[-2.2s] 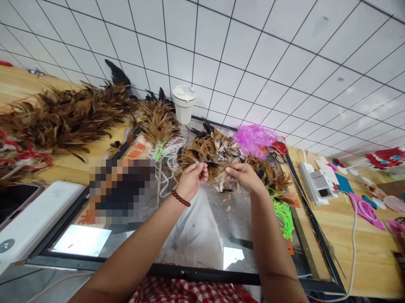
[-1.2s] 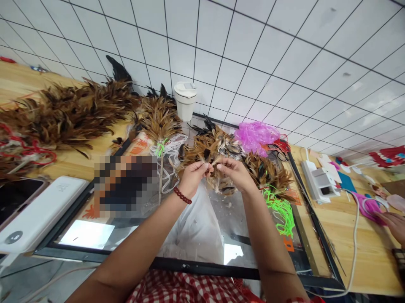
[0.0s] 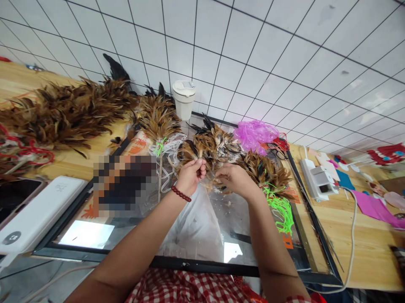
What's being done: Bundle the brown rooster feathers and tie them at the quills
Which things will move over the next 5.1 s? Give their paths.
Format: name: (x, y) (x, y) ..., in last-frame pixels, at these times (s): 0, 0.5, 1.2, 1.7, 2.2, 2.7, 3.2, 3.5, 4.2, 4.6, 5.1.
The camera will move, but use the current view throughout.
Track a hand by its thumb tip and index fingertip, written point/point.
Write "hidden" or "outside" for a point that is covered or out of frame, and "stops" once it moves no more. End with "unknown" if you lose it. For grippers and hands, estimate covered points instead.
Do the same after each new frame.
small bunch of brown rooster feathers: (190, 153) (189, 152) (207, 156) (218, 160) (222, 164) (208, 156) (184, 146) (188, 147) (209, 156) (206, 156) (193, 150)
left hand: (206, 159)/(205, 163) (205, 158)/(204, 162) (216, 168)/(216, 171) (221, 172)/(218, 181) (221, 176)/(224, 181) (215, 167)/(215, 169) (193, 151)/(194, 155) (198, 153)/(200, 157) (216, 168)/(217, 170) (214, 166)/(214, 169) (203, 156)/(203, 159)
right hand: (222, 178)/(216, 179) (224, 165)/(225, 169) (216, 164)/(216, 165) (220, 180)/(217, 179) (219, 171)/(220, 172) (213, 171)/(216, 146) (217, 169)/(216, 171) (217, 169)/(220, 172) (214, 165)/(214, 168) (211, 173)/(213, 149) (224, 183)/(219, 183)

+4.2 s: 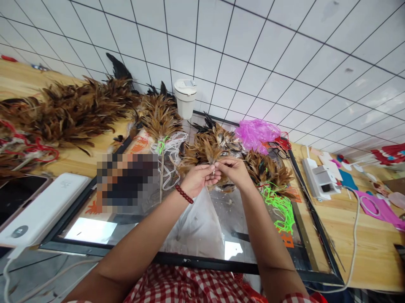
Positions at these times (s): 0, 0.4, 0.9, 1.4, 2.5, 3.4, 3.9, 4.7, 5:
small bunch of brown rooster feathers: (209, 154) (206, 154) (194, 148) (194, 150) (202, 151) (207, 153) (209, 155) (201, 152) (207, 154)
left hand: (217, 166)/(218, 169) (215, 164)/(215, 167) (204, 154)/(204, 157) (206, 156)/(206, 160) (210, 160)/(210, 164) (214, 164)/(214, 167) (220, 167)/(217, 172) (215, 163)/(214, 165) (219, 166)/(218, 170)
right hand: (214, 163)/(215, 167) (211, 171)/(213, 147) (225, 181)/(220, 182) (224, 168)/(224, 171) (217, 164)/(219, 164) (216, 164)/(219, 167) (219, 168)/(221, 171) (223, 162)/(225, 163) (215, 163)/(218, 164)

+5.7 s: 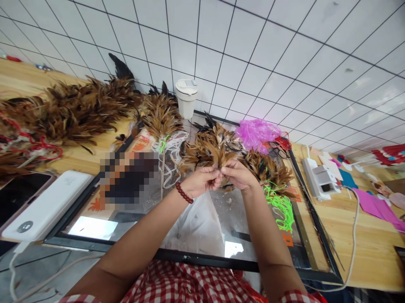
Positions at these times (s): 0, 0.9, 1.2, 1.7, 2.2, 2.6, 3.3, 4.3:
small bunch of brown rooster feathers: (220, 159) (200, 149) (201, 149) (205, 151) (203, 150) (192, 147) (216, 159) (223, 165)
left hand: (223, 173)/(220, 178) (210, 158)/(210, 161) (209, 158)/(210, 161) (213, 163)/(214, 165) (215, 161)/(215, 165) (203, 153)/(203, 157) (220, 170)/(218, 176) (222, 175)/(222, 180)
right hand: (221, 168)/(219, 173) (237, 188)/(233, 185) (231, 168)/(234, 175) (222, 161)/(222, 160) (223, 168)/(224, 171) (223, 169)/(225, 175) (221, 168)/(222, 168) (223, 174)/(225, 174)

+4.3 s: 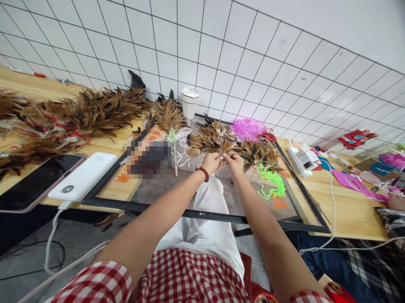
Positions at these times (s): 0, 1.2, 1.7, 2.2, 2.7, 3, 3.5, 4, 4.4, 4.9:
small bunch of brown rooster feathers: (223, 148) (220, 145) (217, 144) (205, 138) (213, 141) (217, 144) (222, 148) (223, 148) (221, 147) (224, 148)
left hand: (223, 158)/(223, 161) (223, 155)/(223, 158) (221, 152)/(221, 155) (210, 144)/(211, 149) (218, 148)/(218, 153) (222, 154)/(223, 158) (224, 157)/(224, 161) stops
right hand: (224, 153)/(225, 156) (224, 154)/(224, 154) (220, 157)/(226, 150) (230, 160)/(224, 158) (231, 153)/(230, 155) (227, 155)/(225, 156) (226, 156)/(226, 157) (225, 155)/(226, 157) (230, 152)/(230, 156) (224, 155)/(227, 161)

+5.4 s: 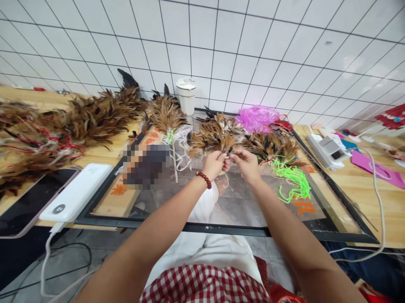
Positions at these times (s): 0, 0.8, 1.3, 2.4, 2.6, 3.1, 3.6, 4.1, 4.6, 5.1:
small bunch of brown rooster feathers: (225, 145) (205, 135) (213, 138) (222, 142) (222, 142) (226, 145) (229, 146) (234, 147) (230, 146) (229, 145)
left hand: (228, 154)/(228, 159) (212, 140)/(214, 145) (219, 147)/(221, 151) (224, 153)/(226, 157) (224, 152)/(226, 156) (228, 158)/(228, 163) (232, 159)/(231, 164) (235, 158)/(235, 163) (234, 159)/(233, 162) (232, 156)/(230, 162)
right hand: (232, 156)/(233, 154) (222, 172)/(216, 171) (224, 166)/(223, 167) (236, 154)/(233, 154) (230, 156)/(228, 157) (229, 157)/(231, 158) (231, 156)/(233, 159) stops

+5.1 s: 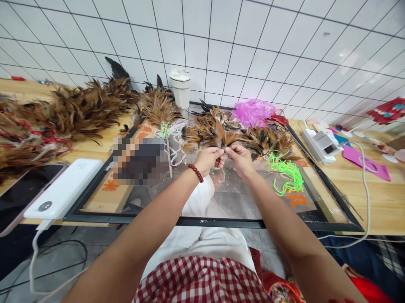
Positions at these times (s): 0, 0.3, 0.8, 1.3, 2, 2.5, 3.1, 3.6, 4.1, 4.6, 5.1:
small bunch of brown rooster feathers: (223, 139) (223, 139) (223, 139) (229, 140) (234, 140) (233, 141) (217, 142) (224, 149) (224, 157) (222, 160) (221, 162)
left hand: (227, 150)/(224, 156) (227, 151)/(224, 158) (224, 152)/(223, 158) (230, 154)/(229, 160) (235, 157)/(232, 163) (231, 151)/(232, 158) (222, 148)/(219, 155) (225, 150)/(223, 153) (227, 144)/(228, 149) (225, 142)/(224, 153) (227, 147)/(225, 155)
right hand: (226, 149)/(229, 152) (226, 149)/(229, 152) (225, 150)/(229, 153) (228, 148)/(227, 153) (231, 145)/(231, 155) (230, 147)/(230, 153) (225, 153)/(218, 146) (228, 150)/(225, 154) (220, 149)/(220, 159) (227, 151)/(220, 139) (230, 150)/(220, 141)

